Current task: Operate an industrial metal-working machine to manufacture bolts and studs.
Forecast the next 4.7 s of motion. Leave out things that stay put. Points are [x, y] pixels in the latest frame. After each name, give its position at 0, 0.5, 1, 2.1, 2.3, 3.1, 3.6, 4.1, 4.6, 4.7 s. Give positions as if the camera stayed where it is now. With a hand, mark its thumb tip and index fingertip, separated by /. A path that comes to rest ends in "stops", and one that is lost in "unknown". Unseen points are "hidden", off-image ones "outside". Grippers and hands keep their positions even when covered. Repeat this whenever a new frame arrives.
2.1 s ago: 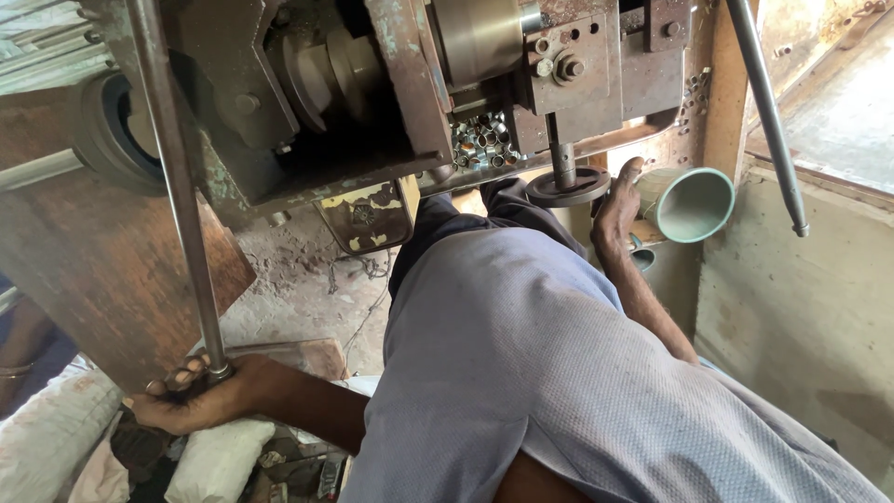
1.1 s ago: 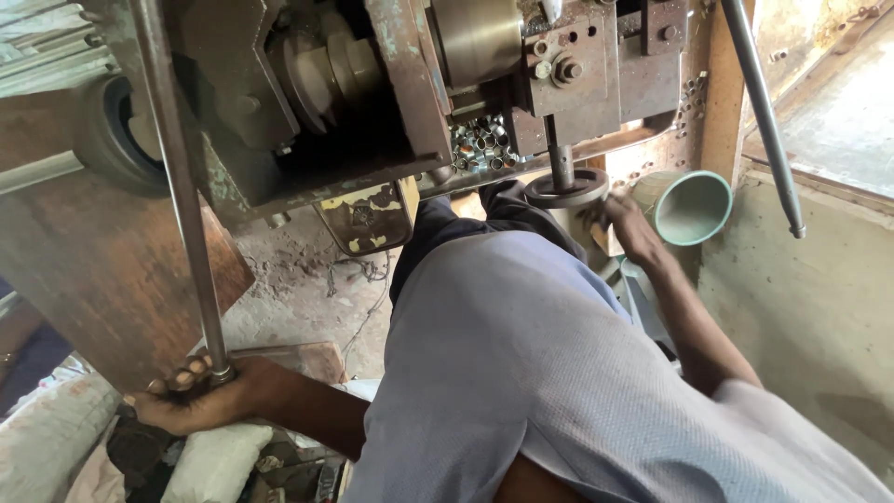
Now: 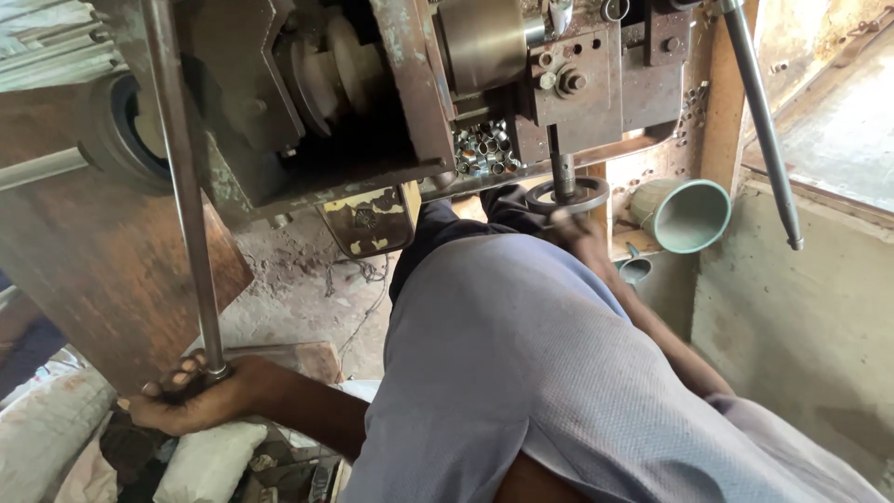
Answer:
left hand: [153, 400]/[152, 381] [160, 397]/[144, 380] [155, 400]/[155, 380] [171, 380]/[144, 382] [150, 403]/[150, 382] [153, 401]/[157, 377] [160, 394]/[145, 381] [138, 412]/[159, 380] stops
right hand: [550, 218]/[551, 219] [635, 175]/[588, 185] [538, 203]/[535, 209] [575, 205]/[567, 192] [553, 216]/[546, 221] [636, 178]/[589, 187] [594, 204]/[578, 204] [551, 213]/[542, 208] [550, 214]/[544, 212] [582, 200]/[564, 213]

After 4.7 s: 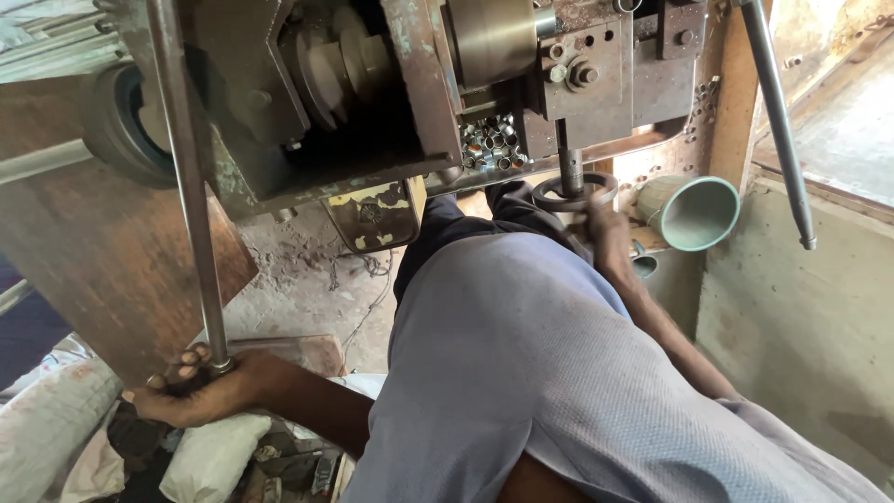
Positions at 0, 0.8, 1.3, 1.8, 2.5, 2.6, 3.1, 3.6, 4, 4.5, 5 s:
left hand: [142, 406]/[159, 375] [150, 399]/[165, 373] [175, 367]/[150, 370] [139, 396]/[150, 370] [156, 393]/[148, 383] [143, 401]/[162, 372] [157, 395]/[157, 368] [204, 341]/[150, 381] [167, 379]/[137, 374] [185, 359]/[145, 380] [155, 398]/[164, 367]
right hand: [588, 195]/[569, 208] [595, 190]/[572, 203] [572, 220]/[556, 219] [571, 219]/[558, 218] [642, 170]/[592, 175] [644, 171]/[593, 179] [562, 198]/[558, 220] [541, 214]/[547, 208] [549, 212]/[541, 219] [599, 192]/[573, 212] [646, 169]/[597, 180]

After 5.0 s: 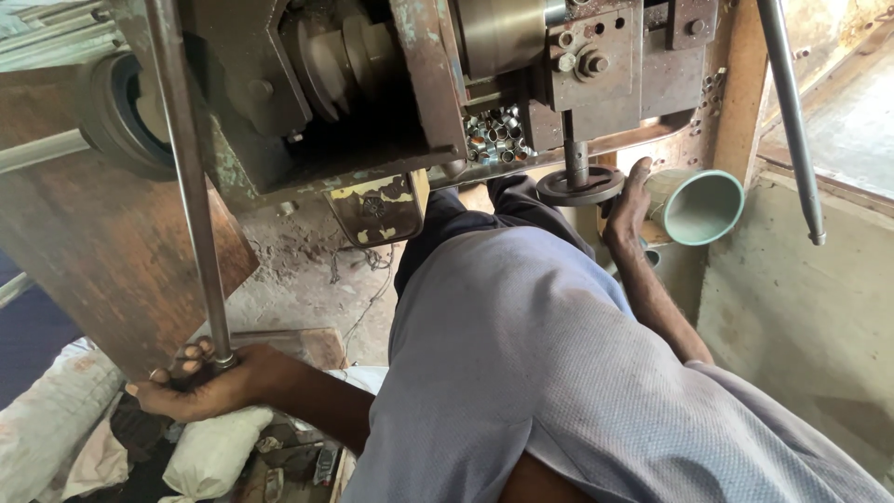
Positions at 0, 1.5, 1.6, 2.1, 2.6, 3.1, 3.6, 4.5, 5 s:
left hand: [157, 396]/[165, 365] [173, 372]/[136, 379] [182, 352]/[132, 387] [185, 350]/[132, 381] [178, 369]/[136, 382] [185, 349]/[150, 377] [167, 363]/[137, 371] [173, 365]/[158, 367] [179, 356]/[142, 377]
right hand: [651, 164]/[601, 174] [583, 195]/[577, 197] [553, 203]/[553, 202] [643, 164]/[592, 173] [609, 177]/[577, 181] [573, 216]/[561, 216] [555, 216]/[548, 221] [647, 164]/[597, 177] [552, 199]/[554, 190]

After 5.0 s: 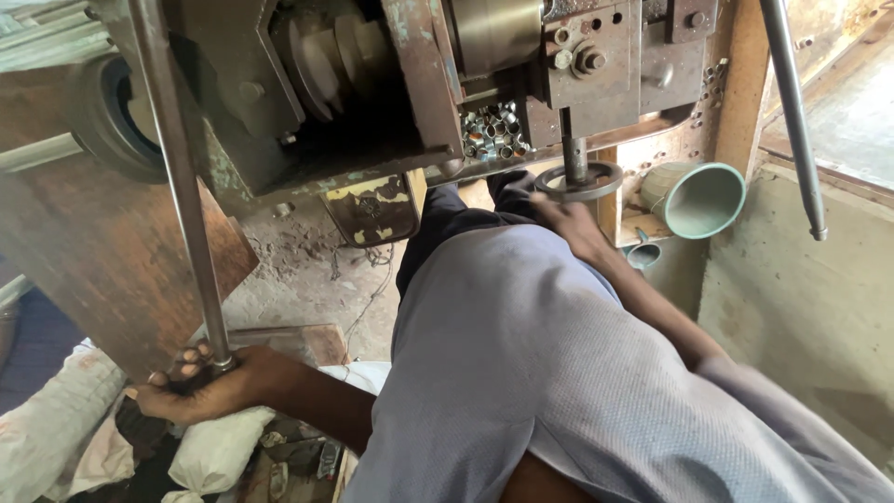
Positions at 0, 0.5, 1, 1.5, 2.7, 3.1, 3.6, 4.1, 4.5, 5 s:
left hand: [181, 358]/[144, 379] [206, 342]/[159, 378] [176, 360]/[143, 373] [176, 359]/[143, 375] [206, 342]/[143, 392] [136, 402]/[152, 373] [179, 358]/[133, 391] [147, 404]/[162, 373] [167, 379]/[150, 374] [206, 335]/[158, 384]
right hand: [553, 194]/[555, 184] [544, 202]/[545, 197] [589, 203]/[575, 216] [634, 166]/[599, 188] [557, 211]/[548, 205] [550, 209]/[536, 203] [576, 195]/[560, 201] [643, 157]/[596, 167] [542, 196]/[541, 204] [563, 200]/[553, 196]

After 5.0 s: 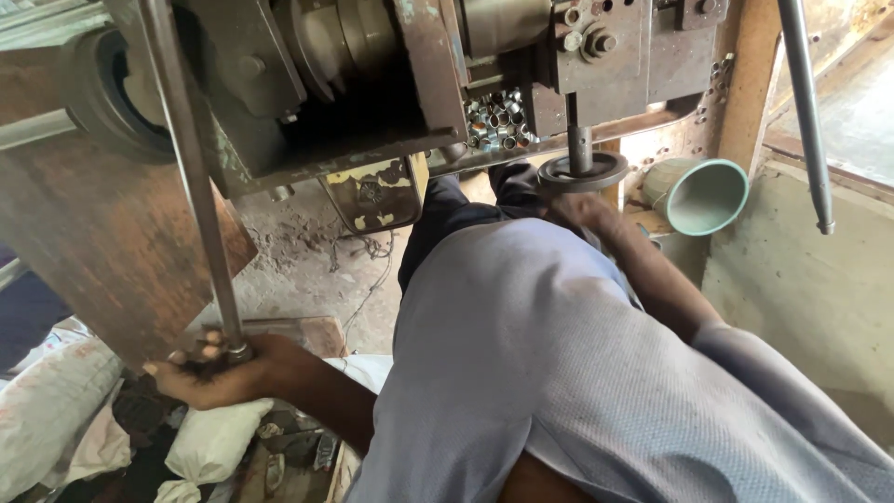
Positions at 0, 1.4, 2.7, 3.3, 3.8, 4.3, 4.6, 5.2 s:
left hand: [209, 323]/[160, 371] [156, 388]/[169, 362] [186, 347]/[146, 374] [183, 345]/[154, 362] [161, 388]/[169, 359] [193, 344]/[151, 366] [220, 320]/[159, 367] [159, 384]/[153, 360]
right hand: [570, 196]/[559, 191] [657, 156]/[607, 168] [560, 207]/[556, 211] [636, 167]/[602, 176] [661, 152]/[607, 164] [577, 185]/[570, 182] [553, 204]/[554, 193] [600, 191]/[589, 174]

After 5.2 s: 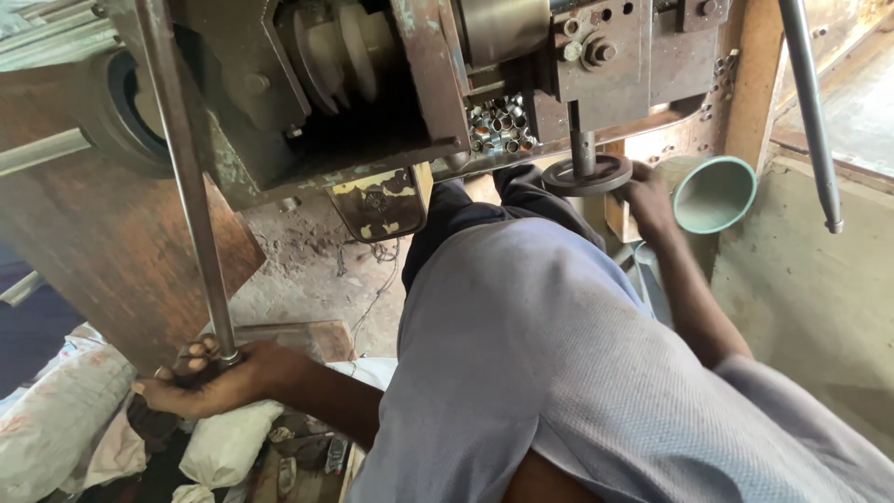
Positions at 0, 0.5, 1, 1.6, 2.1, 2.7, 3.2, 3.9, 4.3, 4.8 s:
long steel lever: [189, 179] [190, 183] [191, 180] [192, 184] [191, 180] [191, 183] [192, 186] stops
left hand: [162, 390]/[156, 366] [167, 379]/[163, 363] [186, 345]/[151, 372] [219, 330]/[154, 385] [197, 329]/[145, 374] [191, 338]/[152, 370] [194, 343]/[149, 380] [199, 341]/[156, 378] [199, 337]/[160, 366] [205, 342]/[141, 393]
right hand: [600, 191]/[589, 174] [655, 157]/[606, 162] [652, 156]/[605, 168] [576, 207]/[564, 206] [568, 205]/[556, 208] [643, 156]/[602, 162] [655, 148]/[604, 161] [563, 207]/[562, 199] [555, 201]/[551, 202] [582, 190]/[575, 199]

